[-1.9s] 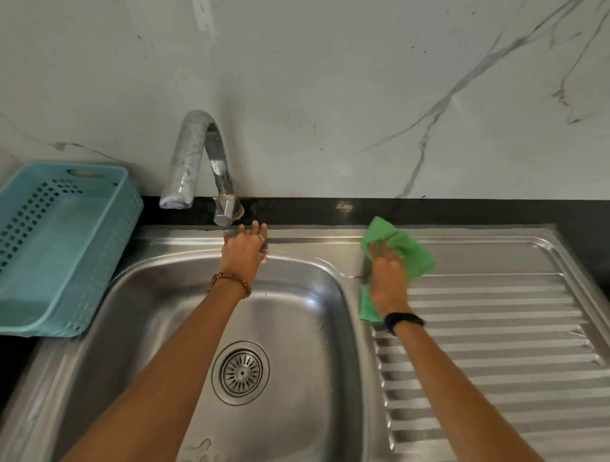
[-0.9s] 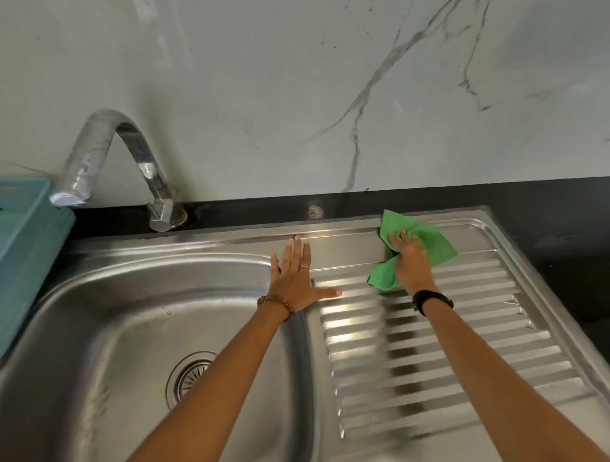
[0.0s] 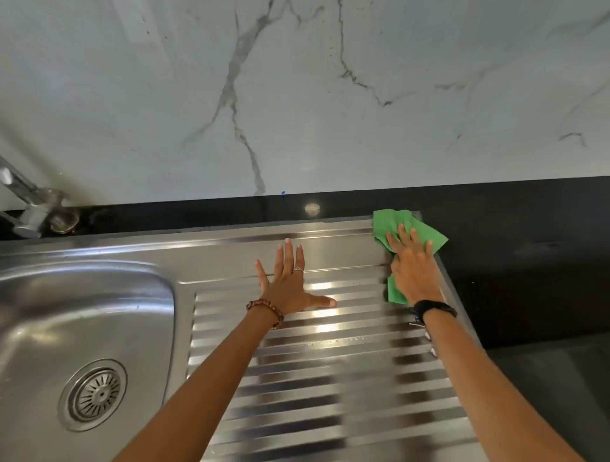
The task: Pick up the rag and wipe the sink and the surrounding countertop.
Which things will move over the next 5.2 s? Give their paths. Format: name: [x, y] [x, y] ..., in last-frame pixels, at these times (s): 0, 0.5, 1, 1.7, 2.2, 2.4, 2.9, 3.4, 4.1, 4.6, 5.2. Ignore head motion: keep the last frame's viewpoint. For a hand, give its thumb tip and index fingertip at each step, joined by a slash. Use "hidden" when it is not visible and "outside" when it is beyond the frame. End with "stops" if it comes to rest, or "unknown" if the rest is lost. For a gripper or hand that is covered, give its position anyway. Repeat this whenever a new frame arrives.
green cleaning rag: [405, 243] [340, 246] [426, 282] [421, 279] [412, 259] [419, 288] [248, 288] [197, 308] [414, 295] [419, 284] [428, 317]
left hand: [332, 299]/[300, 242] [342, 297]/[295, 236] [387, 309]/[360, 247] [405, 308]/[363, 247] [382, 301]/[358, 247] [341, 304]/[318, 251] [230, 355]/[172, 315] [220, 355]/[171, 317] [420, 374]/[379, 303] [428, 388]/[399, 305] [429, 385]/[385, 299]
right hand: [398, 253]/[392, 228] [336, 261]/[323, 239] [409, 295]/[403, 273] [401, 295]/[404, 262] [396, 263]/[395, 242] [403, 292]/[402, 269] [235, 301]/[230, 280] [195, 321]/[179, 303] [414, 298]/[406, 272] [408, 290]/[412, 262] [419, 327]/[417, 294]

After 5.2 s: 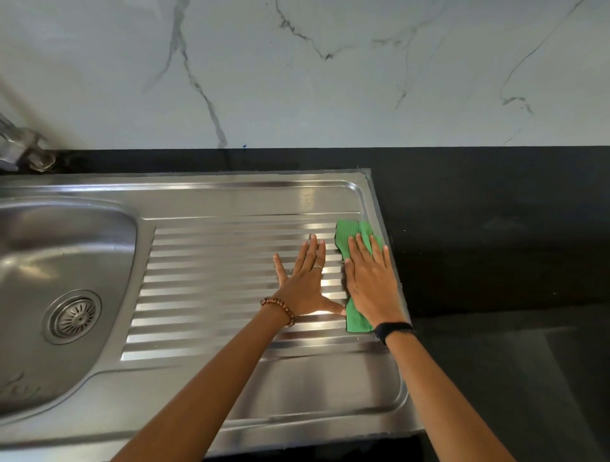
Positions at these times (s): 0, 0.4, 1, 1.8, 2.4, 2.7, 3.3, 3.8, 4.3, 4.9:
green cleaning rag: [357, 255] [354, 233] [176, 239] [312, 258] [364, 276] [358, 251] [203, 262] [150, 282] [331, 275] [357, 275]
left hand: [349, 310]/[322, 239] [272, 310]/[244, 249] [190, 318]/[137, 270] [318, 338]/[288, 271] [327, 343]/[298, 274] [291, 333]/[263, 270] [172, 346]/[132, 290] [168, 370]/[127, 304] [314, 374]/[281, 300] [301, 386]/[274, 302]
right hand: [347, 263]/[351, 236] [339, 236]/[349, 217] [163, 248]/[170, 225] [306, 259]/[307, 237] [352, 282]/[364, 256] [343, 255]/[358, 234] [189, 270]/[200, 245] [144, 299]/[144, 272] [325, 280]/[328, 253] [345, 281]/[357, 255]

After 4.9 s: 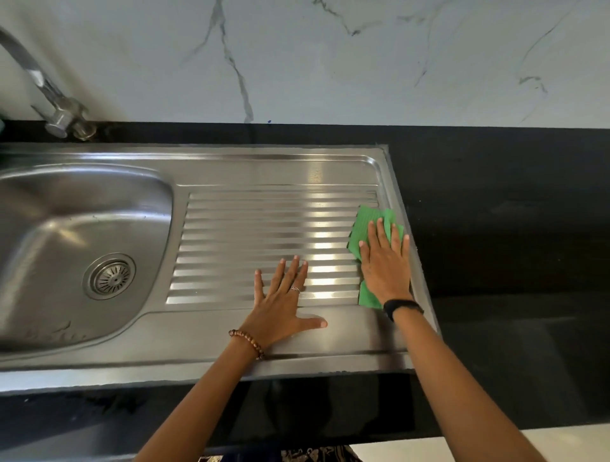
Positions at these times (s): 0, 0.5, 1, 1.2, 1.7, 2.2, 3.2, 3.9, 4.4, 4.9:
green cleaning rag: [376, 238] [256, 238] [166, 248] [183, 254] [332, 253] [381, 274] [196, 251] [277, 277] [376, 283] [206, 280]
left hand: [329, 324]/[302, 258] [200, 311]/[162, 260] [193, 319]/[151, 267] [201, 331]/[160, 275] [337, 333]/[305, 268] [342, 335]/[308, 269] [190, 333]/[159, 284] [224, 334]/[172, 287] [229, 337]/[175, 287] [212, 338]/[157, 294]
right hand: [364, 243]/[375, 220] [242, 244]/[256, 221] [152, 262]/[157, 238] [171, 271]/[177, 243] [323, 263]/[326, 235] [366, 284]/[379, 256] [181, 266]/[187, 239] [267, 290]/[270, 260] [366, 295]/[380, 269] [194, 303]/[198, 270]

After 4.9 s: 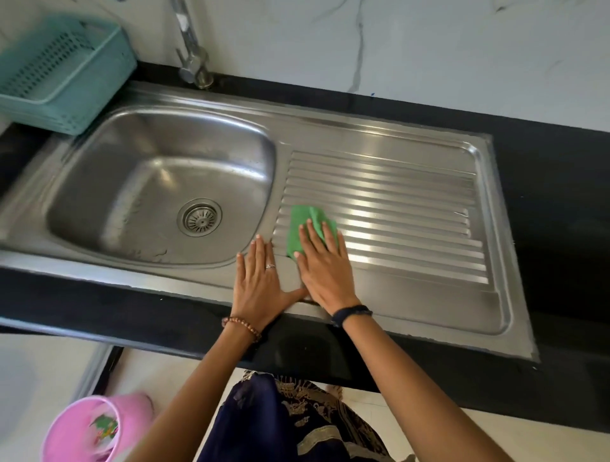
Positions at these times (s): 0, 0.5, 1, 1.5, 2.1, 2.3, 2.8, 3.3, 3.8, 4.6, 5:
green cleaning rag: [310, 232] [272, 257] [458, 274] [429, 329] [340, 312] [318, 306] [317, 251] [509, 195] [478, 154] [495, 336] [424, 363]
left hand: [311, 284]/[265, 236] [297, 301]/[251, 250] [403, 331]/[378, 270] [372, 316]/[369, 263] [324, 276]/[316, 244] [257, 284]/[244, 256] [271, 282]/[250, 244] [485, 250]/[470, 204] [486, 247]/[462, 193] [444, 344]/[439, 299] [326, 327]/[315, 286]
right hand: [297, 250]/[302, 222] [276, 278]/[262, 260] [453, 295]/[453, 264] [432, 314]/[436, 313] [335, 291]/[342, 312] [305, 287]/[331, 299] [326, 244]/[316, 243] [509, 189]/[499, 175] [487, 152]/[478, 151] [496, 326]/[499, 324] [427, 315]/[436, 320]

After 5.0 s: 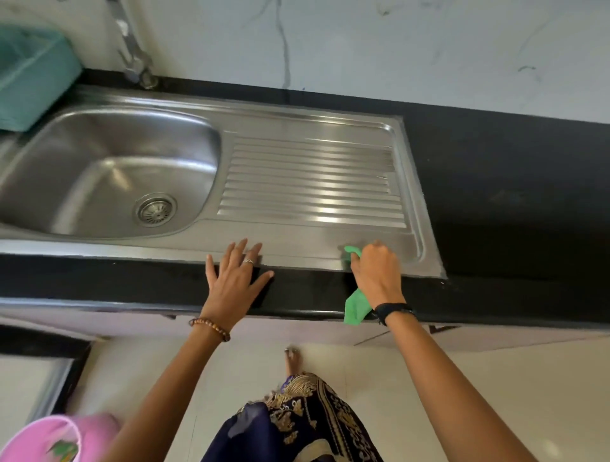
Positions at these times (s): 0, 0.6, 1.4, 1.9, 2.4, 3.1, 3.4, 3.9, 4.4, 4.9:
green cleaning rag: [356, 291] [275, 225] [130, 245] [205, 242] [52, 239] [18, 237] [6, 236] [25, 238] outside outside
left hand: [270, 267]/[258, 237] [180, 246]/[167, 226] [106, 252]/[109, 229] [83, 238]/[86, 223] [4, 231]/[4, 210] outside outside outside outside outside
right hand: [353, 249]/[364, 255] [261, 222]/[255, 209] [119, 245]/[119, 243] [196, 252]/[188, 245] [34, 243]/[37, 236] outside/[10, 235] outside [6, 239]/[18, 236] outside outside

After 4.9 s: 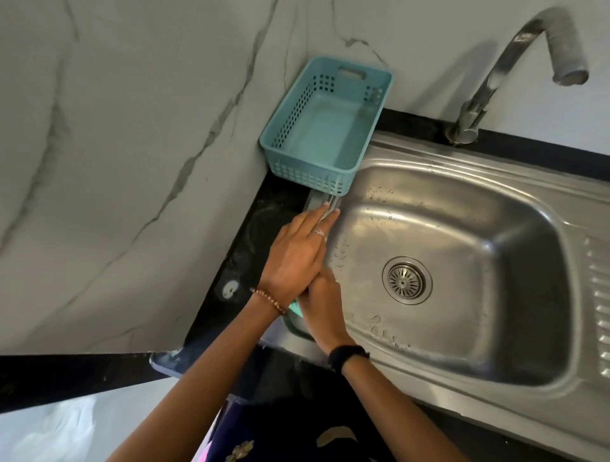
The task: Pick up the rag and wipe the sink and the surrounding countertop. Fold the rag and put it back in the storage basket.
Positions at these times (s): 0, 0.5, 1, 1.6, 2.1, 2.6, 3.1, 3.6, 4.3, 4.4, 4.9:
green cleaning rag: [296, 307] [298, 280] [351, 184] [468, 179] [425, 156] [525, 187] [571, 297] [387, 352] [428, 249] [446, 271] [501, 306]
left hand: [320, 238]/[334, 207] [354, 192]/[351, 150] [347, 169]/[344, 155] [364, 181]/[354, 151] [413, 196]/[413, 150] [438, 206]/[447, 165] [417, 302]/[410, 257] [333, 295]/[338, 267] [371, 247]/[398, 257] [398, 243]/[435, 262] [481, 308]/[489, 309]
right hand: [293, 277]/[291, 273] [286, 281]/[285, 272] [346, 183]/[341, 176] [466, 172]/[470, 170] [414, 171]/[416, 153] [517, 211]/[521, 187] [559, 316]/[559, 302] [385, 333]/[388, 340] [490, 230]/[409, 217] [534, 235]/[426, 218] [553, 269]/[512, 246]

